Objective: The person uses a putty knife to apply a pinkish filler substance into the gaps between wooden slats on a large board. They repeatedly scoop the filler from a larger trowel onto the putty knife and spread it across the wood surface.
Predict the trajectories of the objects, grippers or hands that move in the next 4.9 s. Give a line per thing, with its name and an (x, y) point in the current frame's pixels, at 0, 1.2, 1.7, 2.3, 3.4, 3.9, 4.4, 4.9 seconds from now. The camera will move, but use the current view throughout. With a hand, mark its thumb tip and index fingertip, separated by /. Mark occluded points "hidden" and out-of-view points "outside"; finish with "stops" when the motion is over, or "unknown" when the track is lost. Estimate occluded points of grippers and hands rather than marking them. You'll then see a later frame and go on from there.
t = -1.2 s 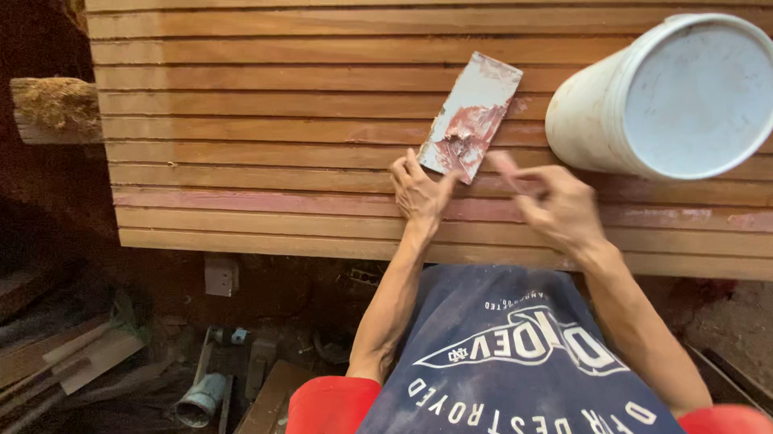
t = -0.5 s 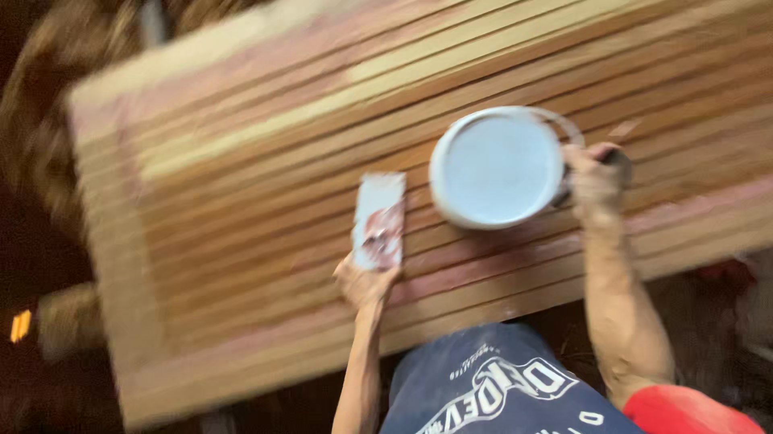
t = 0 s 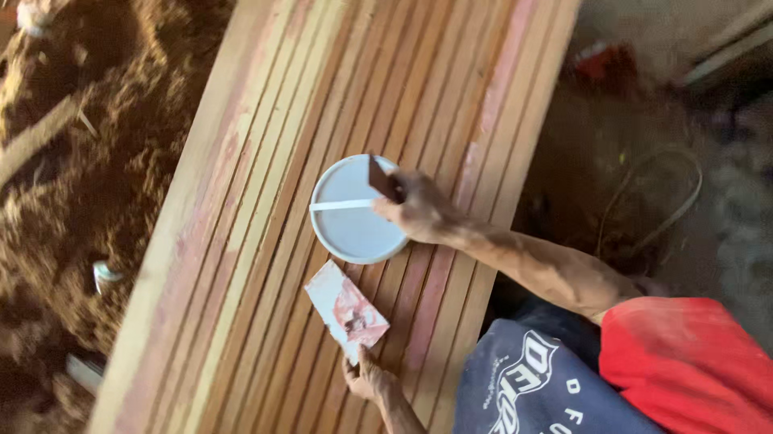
white flat trowel with pink filler: (347, 310) (433, 271) (542, 319) (499, 309) (395, 307) (366, 345) (349, 376) (359, 371)
small putty knife: (384, 180) (629, 259) (620, 368) (589, 272) (551, 228) (523, 219) (461, 287) (455, 277)
white lidded plastic bucket: (359, 210) (599, 251) (613, 352) (614, 369) hidden hidden hidden hidden
left hand: (358, 349)/(346, 352) (390, 310)/(401, 296) (499, 312)/(501, 328) (453, 343)/(465, 339) (376, 353)/(380, 333) (356, 408)/(355, 375) outside/(349, 405) (356, 431)/(362, 402)
right hand: (374, 204)/(382, 200) (611, 258)/(626, 251) (601, 347)/(610, 334) (577, 285)/(584, 259) (556, 241)/(551, 221) (525, 225)/(512, 210) (475, 294)/(455, 283) (470, 285)/(459, 278)

